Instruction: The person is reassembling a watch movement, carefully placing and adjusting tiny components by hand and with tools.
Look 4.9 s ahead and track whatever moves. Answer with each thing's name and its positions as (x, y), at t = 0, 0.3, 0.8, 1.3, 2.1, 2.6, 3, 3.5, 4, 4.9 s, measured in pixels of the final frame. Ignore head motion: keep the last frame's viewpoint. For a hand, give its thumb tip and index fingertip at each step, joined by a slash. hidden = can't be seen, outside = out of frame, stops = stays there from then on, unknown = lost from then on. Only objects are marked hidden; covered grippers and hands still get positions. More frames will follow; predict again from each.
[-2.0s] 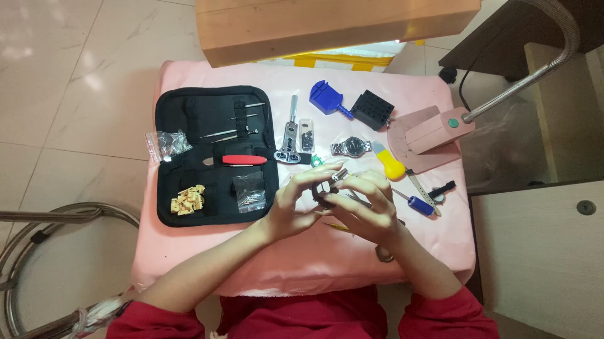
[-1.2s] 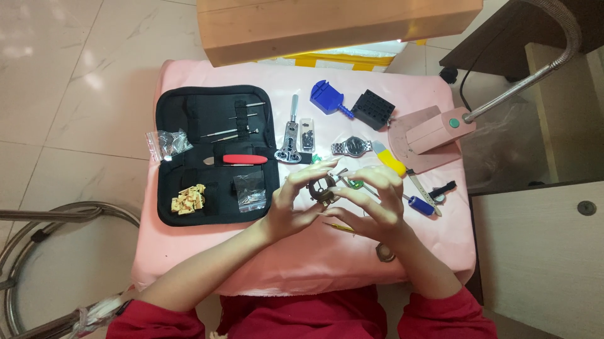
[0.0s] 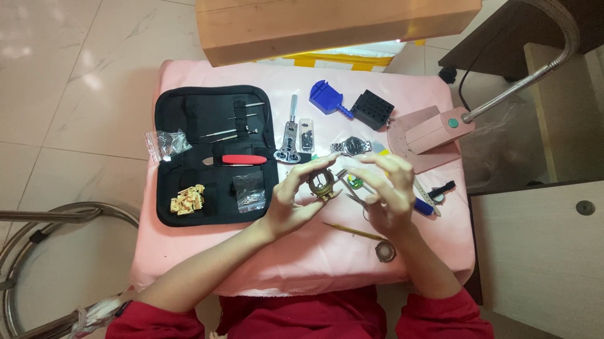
gold watch case: (320, 182) (318, 179) (310, 169) (316, 174) (322, 177) (320, 177) (320, 175) (324, 187) stops
round green watch movement: (355, 181) (355, 181) (355, 178) (355, 169) (340, 181) (338, 181) (338, 181) (335, 184) (337, 182) (326, 189)
left hand: (333, 194)/(329, 162) (334, 190)/(328, 158) (330, 183)/(316, 147) (332, 189)/(321, 152) (340, 193)/(331, 155) (337, 193)/(328, 155) (335, 192)/(328, 155) (332, 199)/(337, 164) (333, 198)/(335, 161) (335, 201)/(336, 166)
right hand: (366, 205)/(349, 169) (365, 177)/(356, 163) (352, 186)/(361, 172) (355, 170)/(357, 162) (347, 181)/(342, 177) (346, 183)/(339, 177) (340, 190)/(338, 176) (338, 193)/(338, 179) (339, 192)/(338, 177) (335, 199)/(334, 185)

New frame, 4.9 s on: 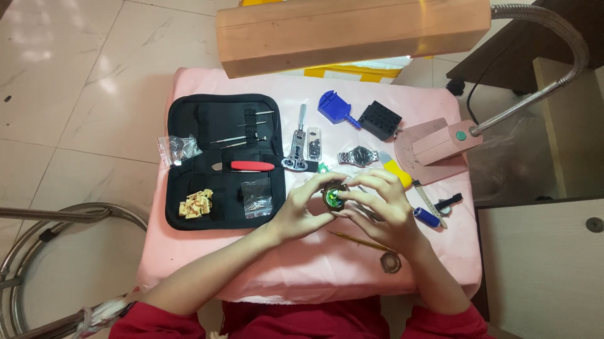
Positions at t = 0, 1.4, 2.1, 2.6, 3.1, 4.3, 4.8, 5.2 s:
right hand: (342, 208)/(342, 194) (335, 205)/(339, 191) (335, 205)/(341, 188) (332, 204)/(338, 182) (333, 204)/(336, 186) (334, 207)/(337, 188) stops

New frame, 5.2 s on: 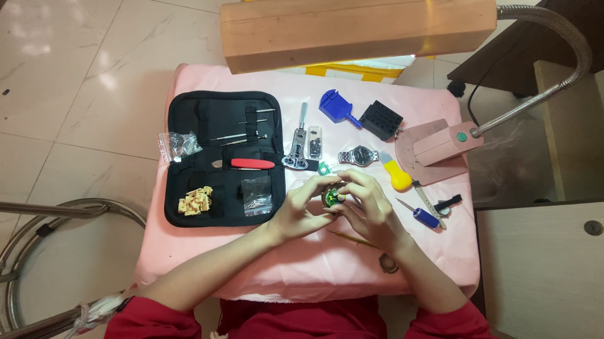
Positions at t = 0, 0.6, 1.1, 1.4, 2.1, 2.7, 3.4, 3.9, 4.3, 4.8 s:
gold watch case: (331, 197) (335, 200) (337, 204) (337, 205) (336, 205) (335, 201) (334, 203) (334, 206) stops
round green watch movement: (333, 197) (338, 200) (339, 203) (340, 205) (339, 204) (338, 201) (336, 203) (337, 206) (337, 207) (339, 211)
left hand: (341, 209)/(340, 178) (343, 212)/(343, 181) (343, 219)/(346, 186) (342, 223)/(346, 187) (347, 228)/(348, 188) (344, 215)/(344, 182) (346, 218)/(343, 180) stops
right hand: (332, 205)/(340, 190) (334, 210)/(351, 199) (339, 214)/(361, 198) (335, 217)/(356, 196) (335, 215)/(346, 171) (333, 210)/(345, 181) (335, 212)/(349, 178) (336, 214)/(346, 193) (335, 217)/(344, 198) (334, 223)/(345, 202)

